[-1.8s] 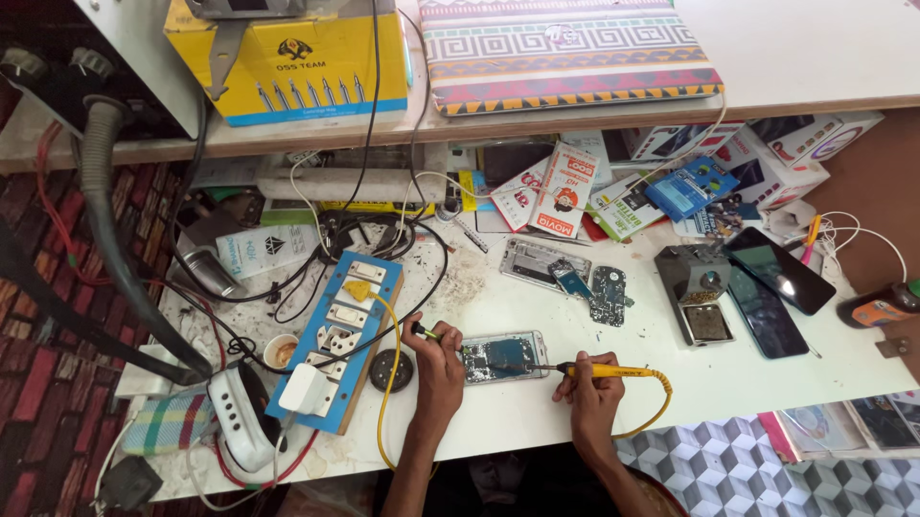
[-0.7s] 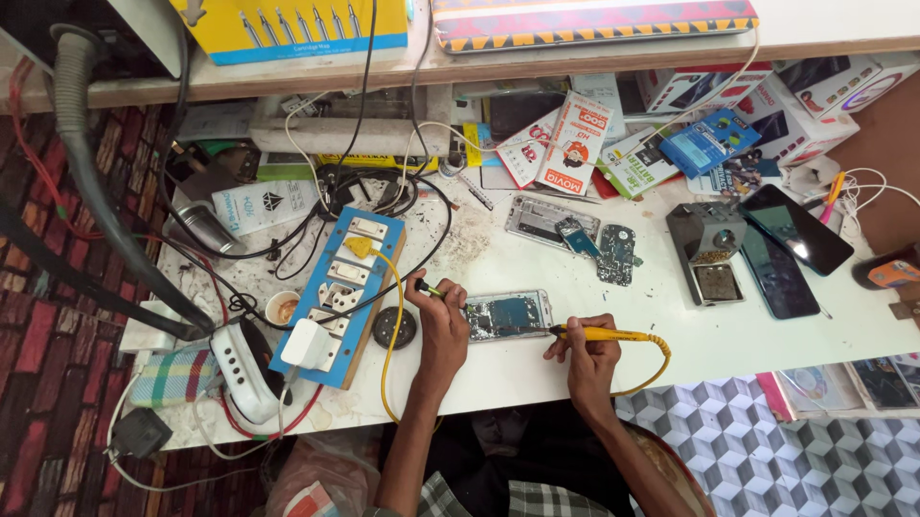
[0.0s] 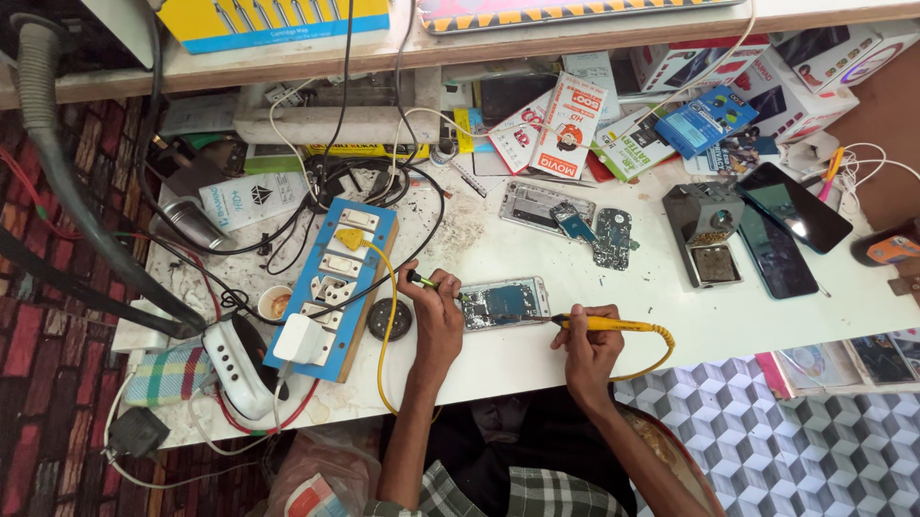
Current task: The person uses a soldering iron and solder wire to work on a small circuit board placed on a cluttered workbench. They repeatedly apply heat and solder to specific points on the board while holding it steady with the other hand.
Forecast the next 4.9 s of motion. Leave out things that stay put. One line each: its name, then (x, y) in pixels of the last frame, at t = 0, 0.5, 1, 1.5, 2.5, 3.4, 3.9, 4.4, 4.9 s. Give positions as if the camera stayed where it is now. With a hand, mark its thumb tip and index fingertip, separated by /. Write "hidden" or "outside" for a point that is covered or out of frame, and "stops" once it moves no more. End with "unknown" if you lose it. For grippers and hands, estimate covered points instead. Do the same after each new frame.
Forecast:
yellow soldering iron: (589, 323) (590, 326) (596, 326) (565, 347) (612, 325) (607, 302) (599, 305) stops
left hand: (448, 279)/(427, 264) (448, 280)/(428, 264) (449, 281)/(429, 264) (448, 282)/(427, 262) (448, 271)/(434, 255) (448, 282)/(434, 266) (455, 287)/(437, 267) (458, 289)/(438, 273) (458, 292)/(439, 279)
right hand: (577, 309)/(579, 318) (579, 312)/(580, 321) (584, 312)/(586, 318) (548, 340)/(559, 334) (603, 315)/(604, 319) (600, 288)/(593, 298) (590, 290)/(585, 303) stops

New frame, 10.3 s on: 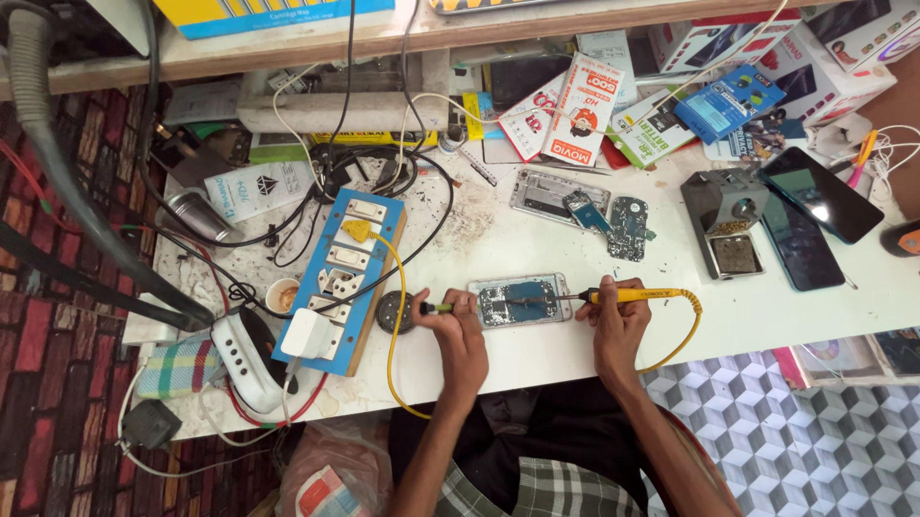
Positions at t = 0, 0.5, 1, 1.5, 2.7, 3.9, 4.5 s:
green and black screwdriver: (441, 307) (439, 312) (445, 272) (440, 272) (442, 267) (444, 272) (434, 273)
left hand: (464, 298)/(442, 287) (459, 297)/(436, 290) (461, 264)/(444, 246) (457, 264)/(440, 251) (459, 262)/(445, 244) (461, 266)/(444, 248) (450, 264)/(431, 249)

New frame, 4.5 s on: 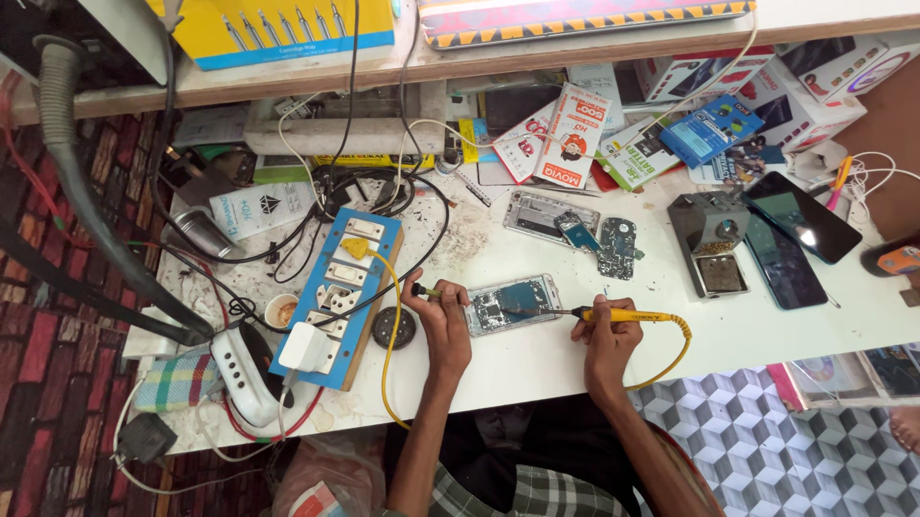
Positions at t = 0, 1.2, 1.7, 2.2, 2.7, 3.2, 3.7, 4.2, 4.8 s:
green and black screwdriver: (433, 293) (448, 292) (457, 289) (450, 288) (450, 287) (447, 285) (442, 282) stops
left hand: (448, 284)/(430, 269) (464, 286)/(446, 266) (470, 289)/(450, 262) (466, 285)/(449, 265) (466, 282)/(448, 265) (463, 282)/(445, 264) (460, 277)/(444, 261) stops

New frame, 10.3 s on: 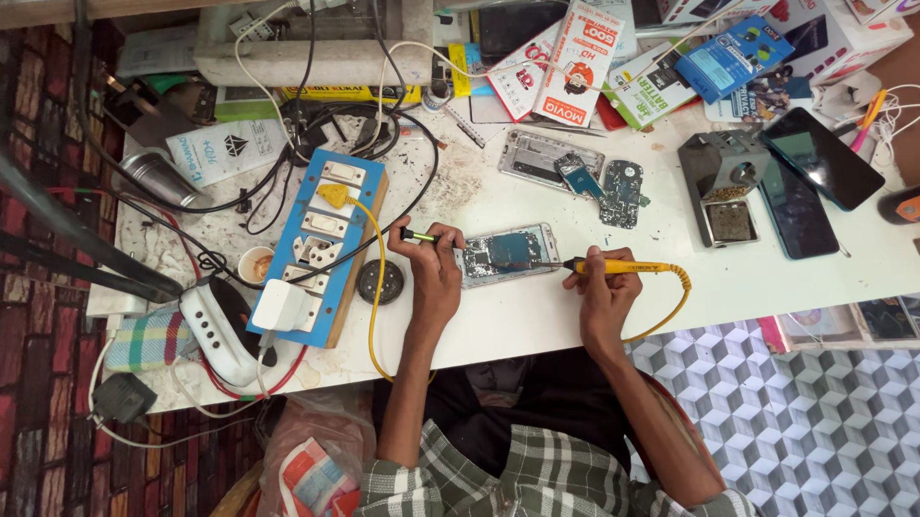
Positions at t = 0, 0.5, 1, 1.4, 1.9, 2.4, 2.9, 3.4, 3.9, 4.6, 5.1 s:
yellow soldering iron: (602, 266) (601, 267) (599, 267) (593, 268) (590, 282) (571, 302) (562, 312) (558, 309) (558, 309) (552, 320) (554, 319)
right hand: (593, 249)/(589, 264) (593, 252)/(588, 266) (589, 250)/(587, 264) (580, 252)/(580, 264) (570, 270)/(576, 271) (545, 289)/(557, 284) (540, 296)/(552, 293) (536, 297)/(546, 294) (532, 299)/(547, 292) (523, 305)/(539, 298) (530, 303)/(545, 302)

